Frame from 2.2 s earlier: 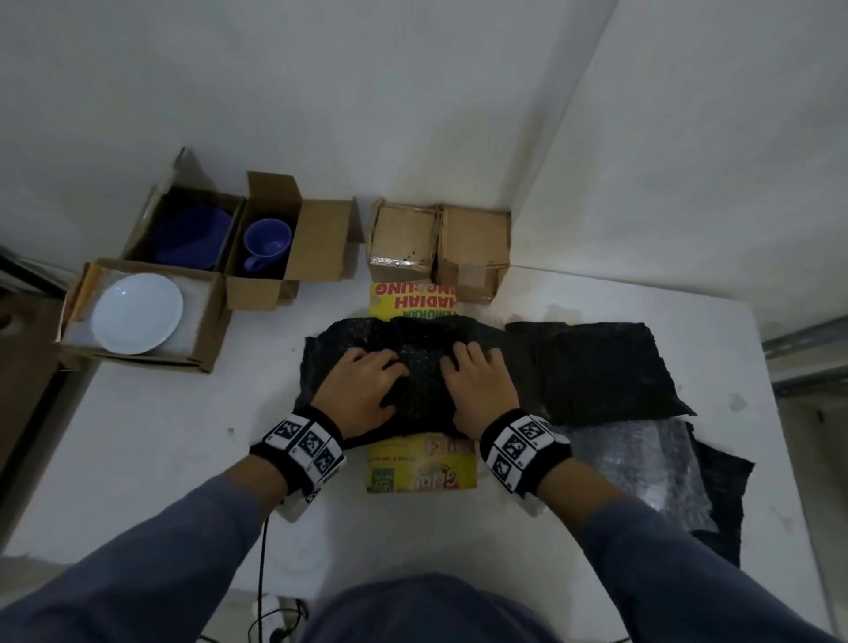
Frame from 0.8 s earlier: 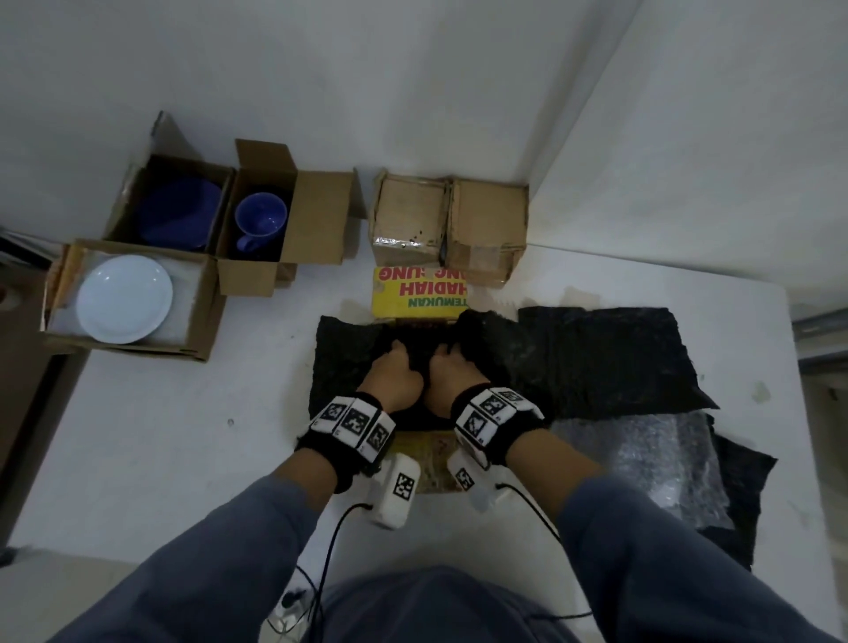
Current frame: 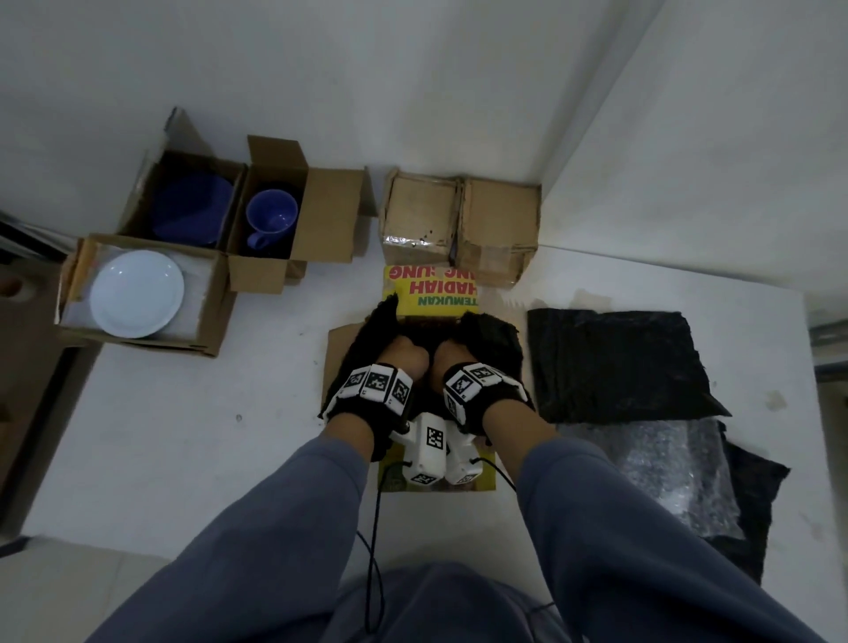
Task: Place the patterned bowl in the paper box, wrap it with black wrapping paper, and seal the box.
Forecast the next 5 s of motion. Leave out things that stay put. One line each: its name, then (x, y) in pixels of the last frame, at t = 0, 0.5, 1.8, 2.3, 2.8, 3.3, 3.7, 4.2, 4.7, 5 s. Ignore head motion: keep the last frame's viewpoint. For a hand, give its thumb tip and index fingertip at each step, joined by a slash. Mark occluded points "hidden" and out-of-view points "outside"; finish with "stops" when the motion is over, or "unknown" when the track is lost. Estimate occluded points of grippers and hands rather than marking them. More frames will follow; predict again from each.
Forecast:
cardboard box with yellow printed flaps: (428, 378) (428, 378) (434, 400) (419, 419) (419, 412) stops
black wrapping sheet: (427, 361) (426, 367) (422, 390) (417, 407) (415, 387) (416, 389) (415, 392) (420, 409) (415, 395) (416, 393)
left hand: (414, 349)/(410, 352) (420, 387)/(413, 378) (380, 431)/(401, 427) (405, 448)/(416, 437) (415, 403)/(393, 358) (409, 408)/(402, 360) (427, 394)/(410, 406) (392, 419)/(392, 382) (401, 419)/(405, 393) (398, 432)/(398, 434)
right hand: (431, 377)/(432, 367) (436, 403)/(446, 399) (473, 415)/(484, 406) (450, 432)/(452, 420) (428, 401)/(425, 368) (440, 383)/(439, 387) (435, 386)/(439, 392) (436, 394)/(432, 386) (436, 399)/(437, 405) (449, 409)/(452, 410)

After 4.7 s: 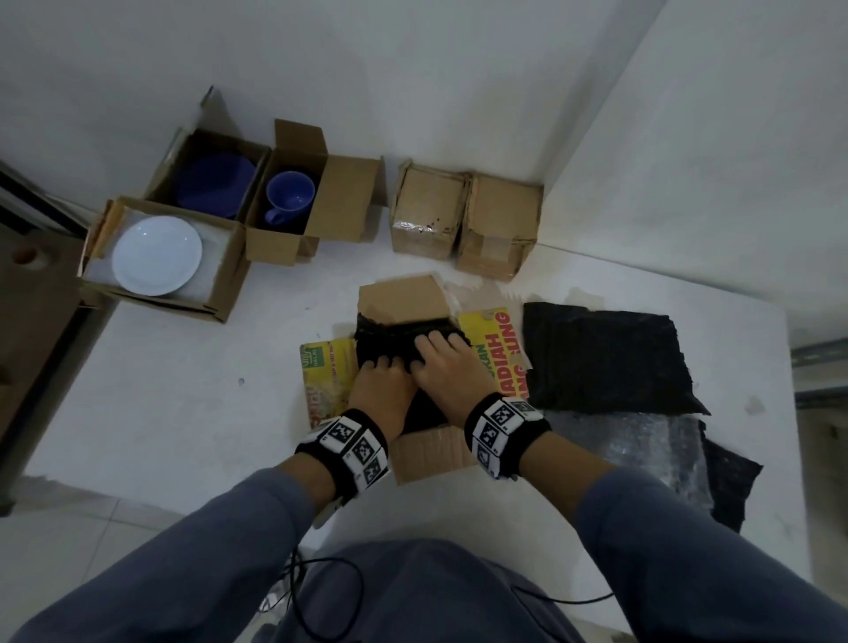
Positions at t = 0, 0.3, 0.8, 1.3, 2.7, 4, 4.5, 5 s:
left hand: (397, 389)/(403, 367) (393, 401)/(393, 404) (390, 401)/(394, 393) (393, 396)/(391, 408) (395, 422)/(396, 419) (407, 389)/(406, 381) (405, 393)/(405, 362) (401, 401)/(406, 382)
right hand: (432, 370)/(433, 377) (443, 384)/(445, 387) (437, 375)/(440, 381) (442, 375)/(443, 390) (434, 397)/(428, 385) (428, 381)/(422, 354) (428, 384)/(426, 373) (437, 397)/(429, 391)

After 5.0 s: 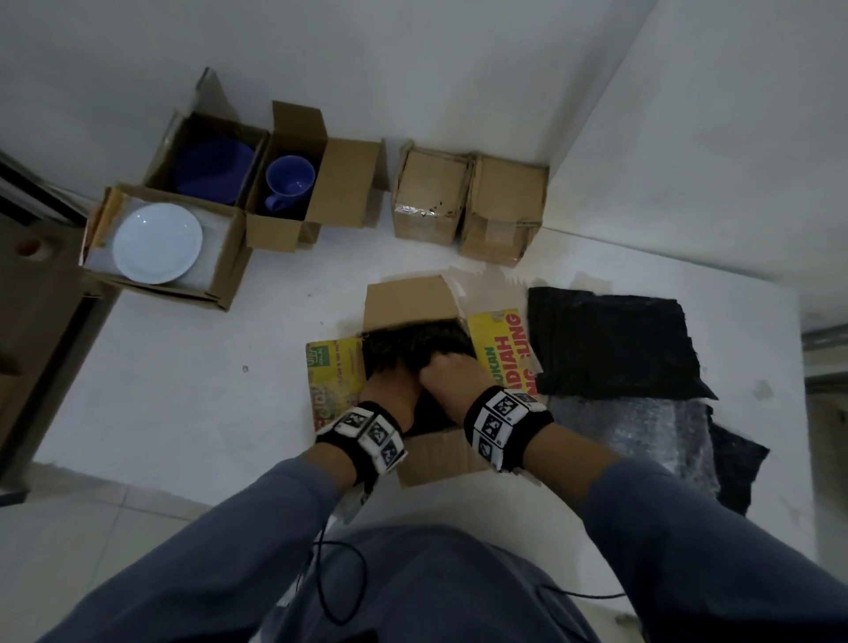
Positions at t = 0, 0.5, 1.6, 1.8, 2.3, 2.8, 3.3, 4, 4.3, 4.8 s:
black wrapping sheet: (417, 362) (422, 378) (417, 370) (416, 372) (417, 371) (418, 370) (418, 371) (419, 375) (418, 370) (414, 375)
left hand: (405, 388)/(410, 368) (411, 396)/(417, 364) (410, 374)/(396, 339) (403, 383)/(402, 344) (407, 378)/(396, 346) (409, 381)/(397, 342) (413, 390)/(386, 345) (399, 379)/(390, 342) (406, 384)/(392, 340) (363, 362)/(374, 343)
right hand: (441, 382)/(433, 377) (443, 386)/(429, 361) (430, 361)/(431, 337) (428, 364)/(428, 342) (431, 373)/(437, 341) (425, 386)/(434, 330) (438, 374)/(436, 331) (435, 365)/(429, 332) (432, 360)/(433, 333) (433, 439)/(426, 424)

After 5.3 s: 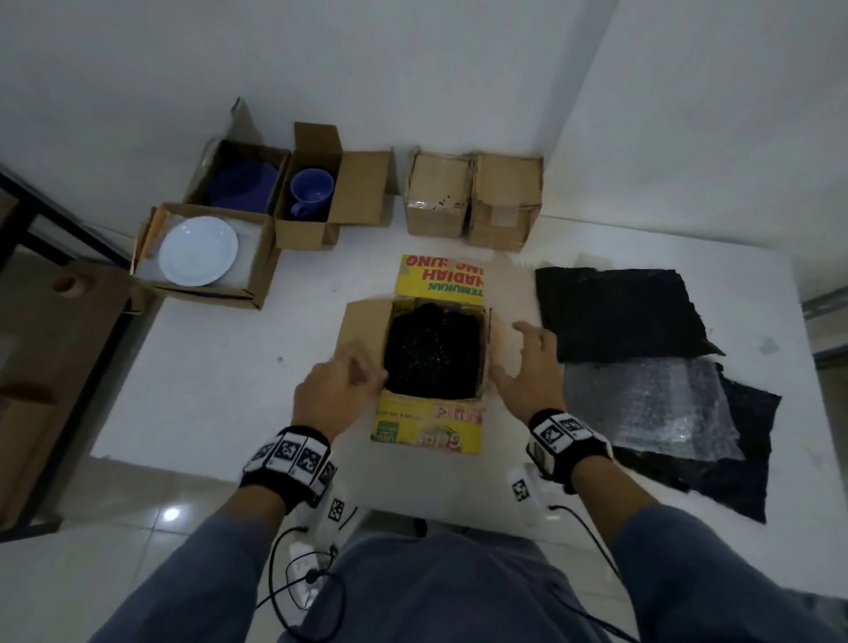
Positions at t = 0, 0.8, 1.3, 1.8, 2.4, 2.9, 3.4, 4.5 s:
cardboard box with yellow printed flaps: (433, 353) (433, 351) (431, 349) (442, 337) (440, 346) (447, 349) (447, 349) (485, 255)
left hand: (385, 371)/(363, 372) (375, 406)/(396, 371) (398, 365)/(378, 314) (397, 330)/(408, 316) (412, 368)/(411, 338) (455, 350)/(430, 331) (443, 349)/(433, 332) (467, 300)/(475, 256)
right hand: (495, 364)/(513, 326) (491, 418)/(465, 373) (466, 381)/(487, 354) (489, 347)/(503, 341) (469, 342)/(494, 350) (460, 343)/(498, 350) (461, 340)/(501, 342) (470, 291)/(493, 262)

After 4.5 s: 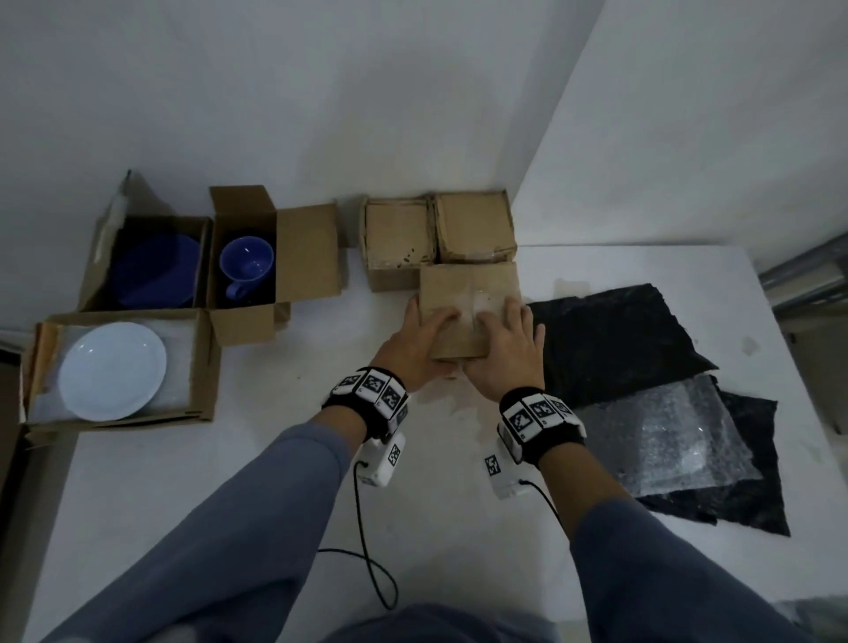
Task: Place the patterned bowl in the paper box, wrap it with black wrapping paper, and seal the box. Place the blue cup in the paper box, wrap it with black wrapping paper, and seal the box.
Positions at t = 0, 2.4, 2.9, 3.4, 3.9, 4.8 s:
black wrapping sheet: (617, 345) (617, 345) (617, 345) (626, 332) (585, 438) (425, 496)
small brown box with hinged lid: (252, 269) hidden (414, 468) (426, 486) (410, 478) (410, 478)
blue cup: (246, 261) hidden (423, 492) (463, 485) (513, 529) hidden

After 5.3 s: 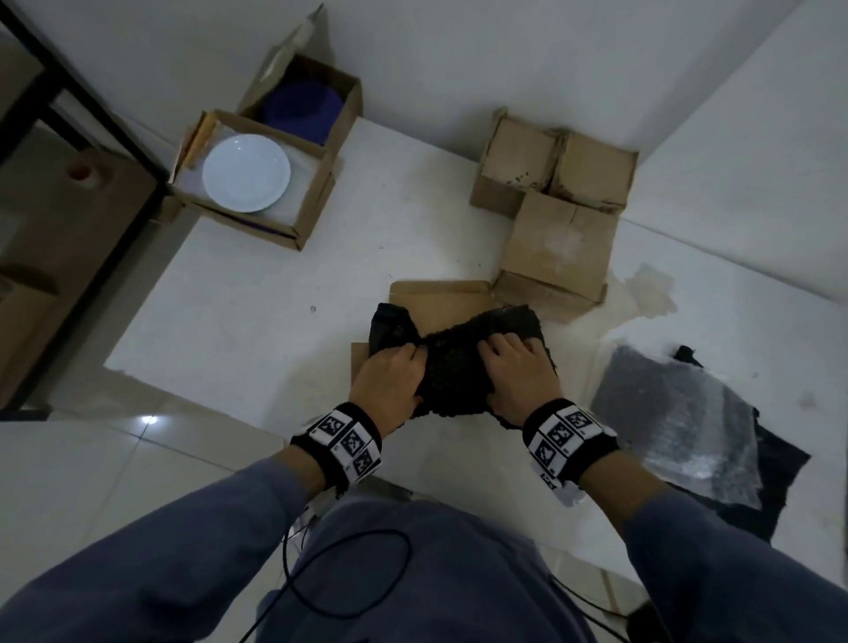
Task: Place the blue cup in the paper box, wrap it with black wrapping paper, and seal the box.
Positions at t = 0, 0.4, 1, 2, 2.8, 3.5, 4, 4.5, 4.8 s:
left hand: (416, 396)/(421, 351) (420, 384)/(428, 351) (425, 396)/(443, 338) (435, 394)/(440, 345) (445, 401)/(457, 330) (438, 361)/(418, 352) (451, 365)/(430, 354) (451, 345)/(417, 352) (414, 378)/(418, 354)
right hand: (493, 397)/(485, 349) (485, 391)/(477, 363) (475, 402)/(473, 359) (461, 400)/(464, 358) (445, 406)/(456, 338) (443, 377)/(480, 346) (457, 374)/(477, 353) (435, 373)/(483, 345) (492, 367)/(483, 362)

